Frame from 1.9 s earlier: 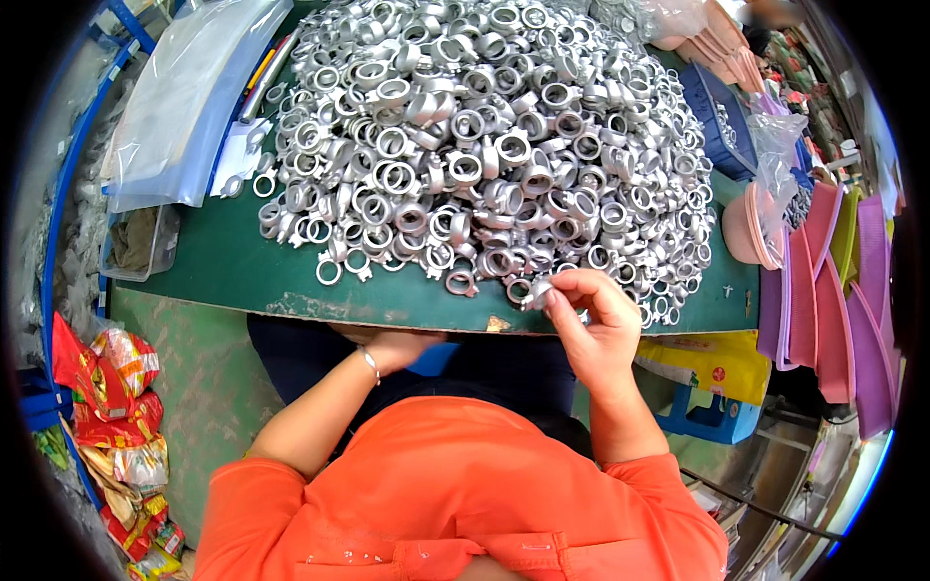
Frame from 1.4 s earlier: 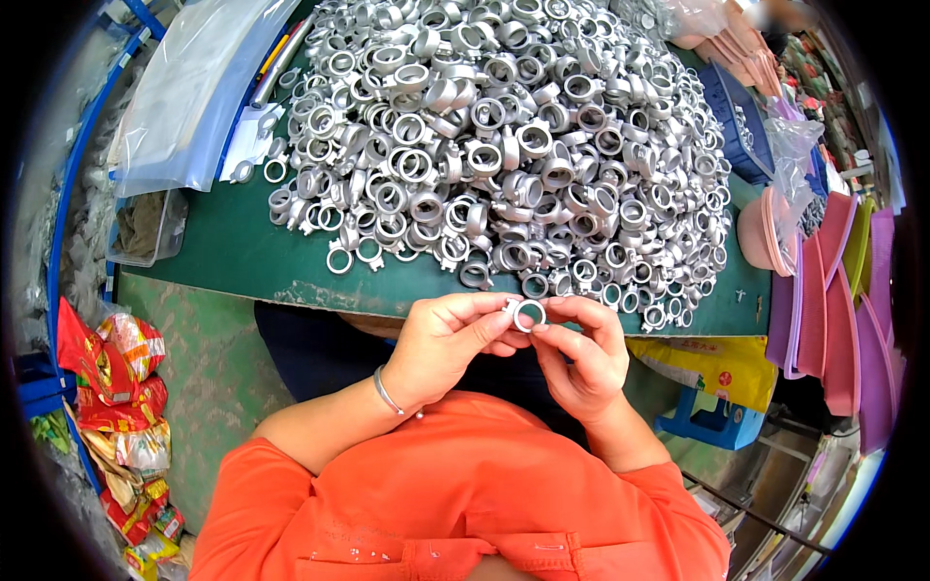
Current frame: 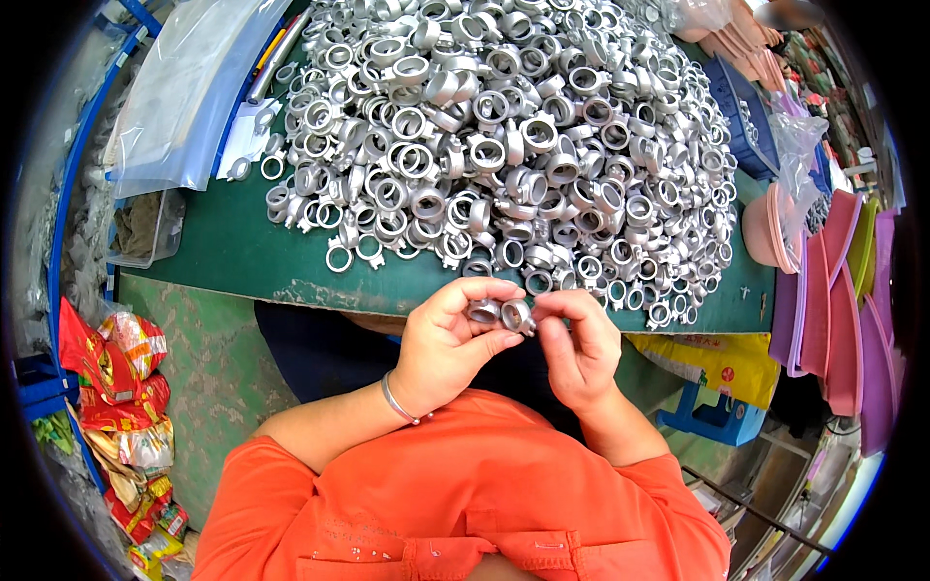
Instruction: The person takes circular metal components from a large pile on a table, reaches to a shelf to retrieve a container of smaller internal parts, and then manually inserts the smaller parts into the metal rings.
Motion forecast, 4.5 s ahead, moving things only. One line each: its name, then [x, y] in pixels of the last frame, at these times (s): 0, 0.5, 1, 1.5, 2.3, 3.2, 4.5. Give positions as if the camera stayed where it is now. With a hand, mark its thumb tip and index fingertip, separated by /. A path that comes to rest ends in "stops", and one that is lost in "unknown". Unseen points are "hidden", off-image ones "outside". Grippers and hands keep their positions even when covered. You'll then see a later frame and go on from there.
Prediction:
silver metal ring: [484, 311] [495, 341] hidden hidden hidden hidden hidden
silver metal ring: [516, 315] [519, 318] [488, 344] [473, 329] [474, 331] hidden hidden
silver metal ring: [539, 283] [539, 283] [539, 284] [523, 317] [504, 328] [477, 343] hidden
silver metal ring: hidden hidden hidden [565, 279] [544, 276] [510, 350] hidden
left hand: [515, 336]/[512, 289] [492, 311]/[515, 304] [488, 310]/[507, 319] [502, 325]/[509, 312] [507, 333]/[514, 309] [488, 339]/[502, 323] [484, 329]/[487, 309]
right hand: [533, 324]/[545, 304] [539, 322]/[547, 312] [543, 302]/[548, 291] [521, 335]/[540, 321] [553, 281]/[558, 263] [513, 362]/[510, 363] [506, 331]/[513, 318]

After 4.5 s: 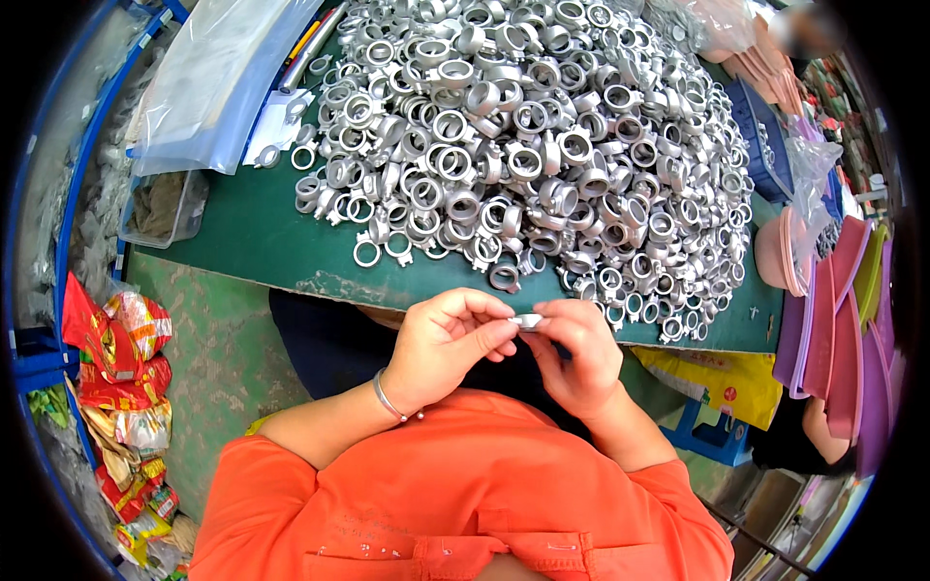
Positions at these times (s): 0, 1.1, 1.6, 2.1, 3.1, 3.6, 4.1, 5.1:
silver metal ring: [526, 320] [457, 329] [455, 318] [452, 314] [439, 353] hidden hidden hidden
dull grey metal ring: [504, 277] [503, 319] hidden hidden hidden hidden hidden hidden
silver metal ring: [532, 261] [532, 261] [532, 261] [523, 293] hidden hidden hidden hidden
silver metal ring: hidden [507, 262] [507, 262] [507, 262] [507, 265] [519, 308] [507, 327] [499, 340]
left hand: [508, 332]/[511, 313] [500, 340]/[487, 273] [483, 317]/[491, 297] [480, 316]/[491, 302] [441, 332]/[455, 329] [468, 335]/[471, 326] [487, 309]/[510, 311] [491, 304]/[517, 309]
right hand: [528, 336]/[537, 324] [514, 337]/[526, 298] [501, 355]/[501, 345] [524, 310]/[534, 298] [512, 295]/[517, 280] [519, 332]/[525, 320] [518, 359]/[519, 346] [535, 362]/[538, 355]

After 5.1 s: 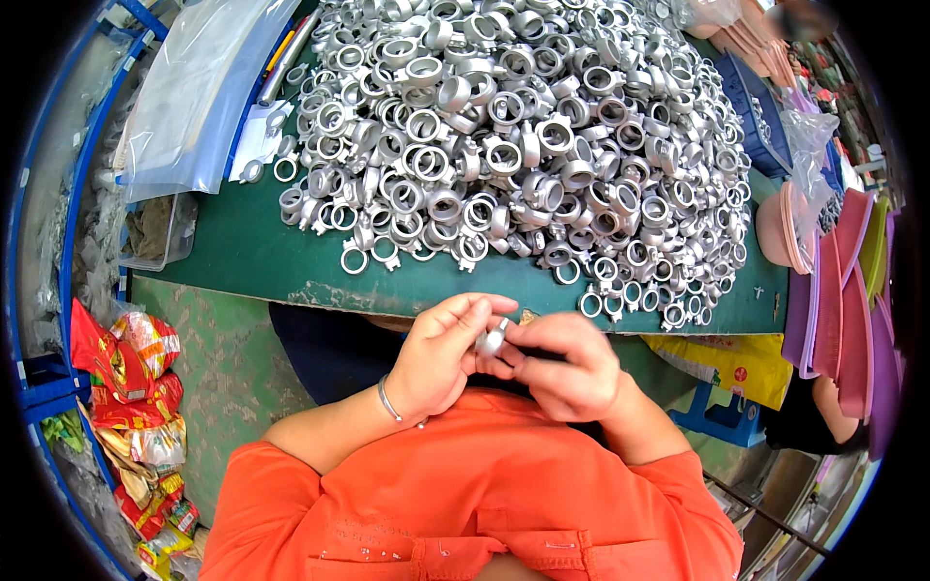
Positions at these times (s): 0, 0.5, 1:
silver metal ring: [491, 340] [475, 331] [466, 330]
silver metal ring: [590, 305] [546, 295] [524, 324]
left hand: [482, 303]/[511, 306] [511, 329]/[514, 327] [505, 330]/[512, 317]
right hand: [531, 359]/[533, 353] [559, 292]/[562, 276] [526, 345]/[531, 339]

